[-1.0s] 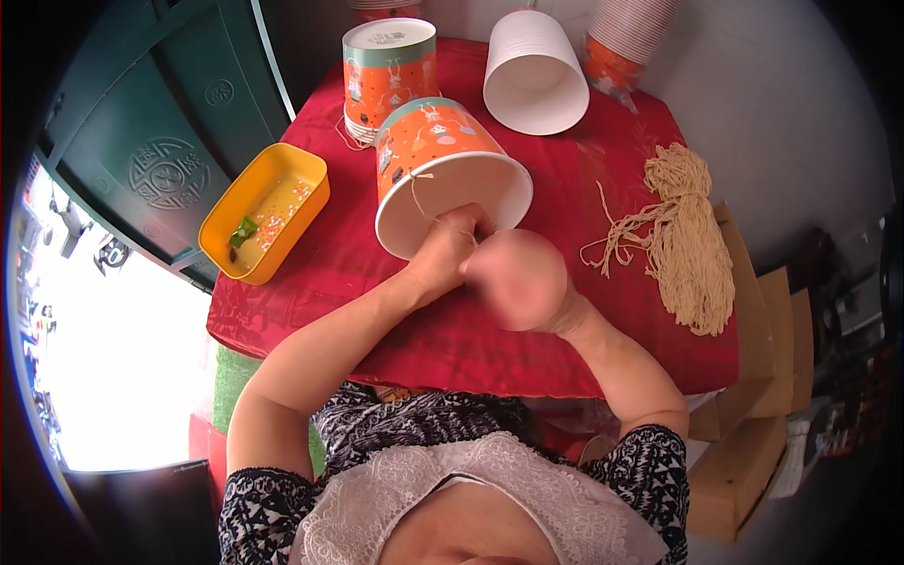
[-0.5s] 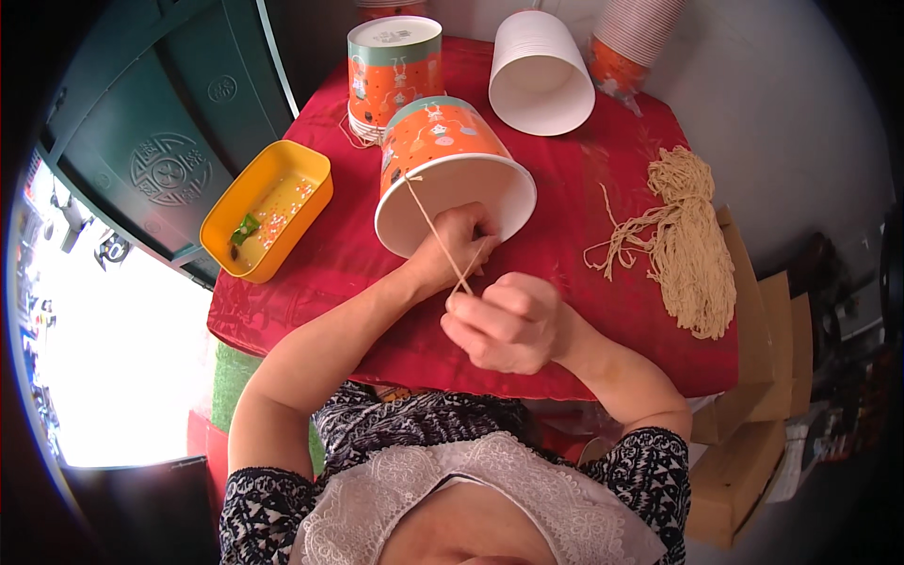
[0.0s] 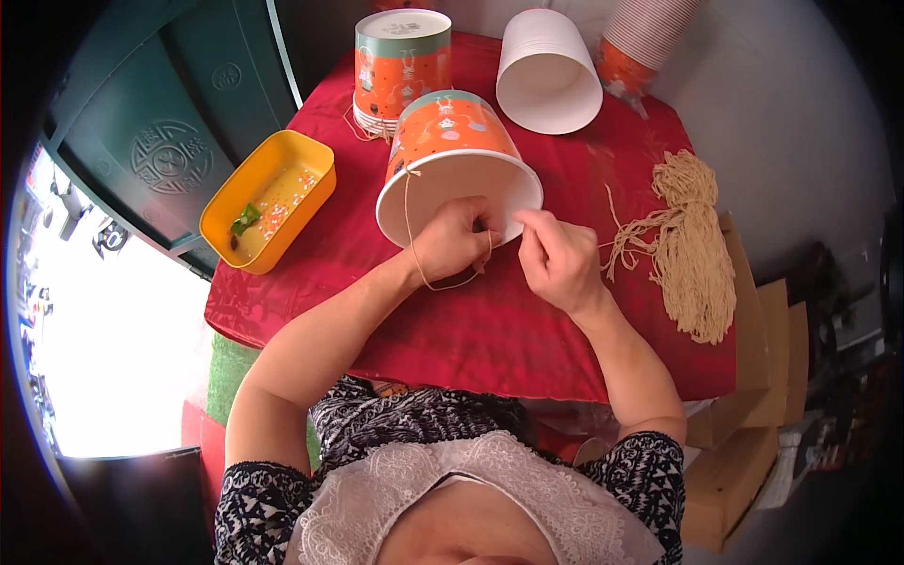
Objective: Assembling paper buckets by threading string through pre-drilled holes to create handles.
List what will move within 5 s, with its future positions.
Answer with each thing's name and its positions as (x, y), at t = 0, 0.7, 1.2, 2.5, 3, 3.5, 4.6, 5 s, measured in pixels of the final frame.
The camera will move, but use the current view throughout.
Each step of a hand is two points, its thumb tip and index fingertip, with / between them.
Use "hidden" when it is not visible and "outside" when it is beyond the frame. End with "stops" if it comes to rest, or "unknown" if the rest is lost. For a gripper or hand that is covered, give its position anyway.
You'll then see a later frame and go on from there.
orange patterned paper bucket: (456, 171) (454, 168) (446, 168) (446, 161) (446, 161) (441, 161) (443, 158) (451, 155)
beige handle string: (427, 284) (429, 282) (421, 271) (436, 276) (434, 281) (426, 271) (413, 258) (443, 256)
left hand: (492, 238)/(494, 237) (494, 236)/(490, 234) (491, 227)/(483, 226) (473, 219)/(472, 210) (484, 225)/(475, 214) (476, 220)/(473, 215) (482, 218)/(478, 228) (479, 215)/(474, 218)
right hand: (530, 230)/(525, 218) (506, 229)/(506, 222) (501, 239)/(503, 237) (504, 220)/(497, 203) (502, 225)/(497, 211) (499, 232)/(504, 227) stops

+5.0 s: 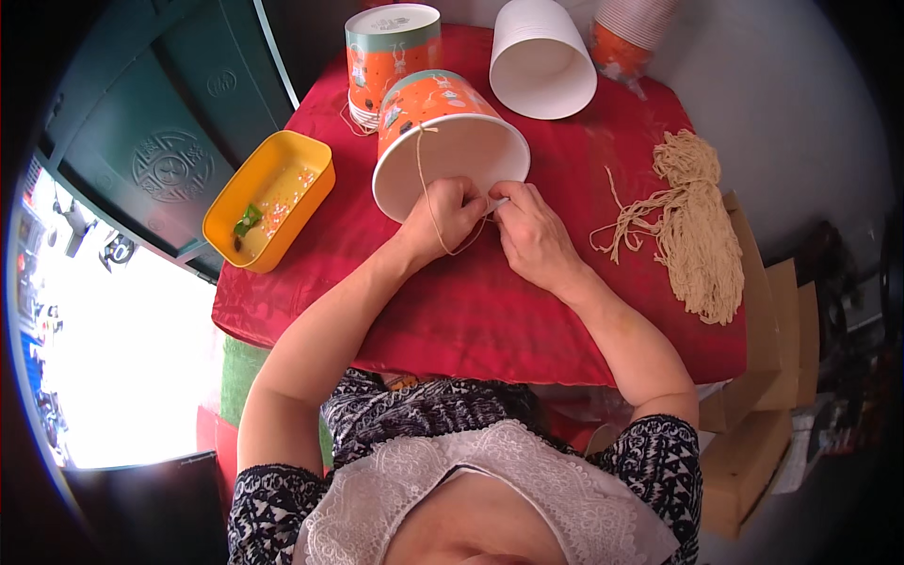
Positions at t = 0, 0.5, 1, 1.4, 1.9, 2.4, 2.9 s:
beige handle string: (444, 246) (468, 244) (471, 248) (465, 250) (455, 235) (451, 237) (442, 241)
left hand: (477, 203)/(473, 206) (483, 220)/(481, 210) (484, 215)/(479, 211) (490, 220)/(485, 218) (483, 202)/(481, 209) (489, 198)/(484, 215) (473, 207)/(478, 205)
right hand: (503, 220)/(502, 216) (504, 214)/(503, 207) (513, 207)/(517, 196) (501, 218)/(506, 209) (495, 213)/(501, 207) (496, 215)/(501, 214) (495, 214)/(500, 215)

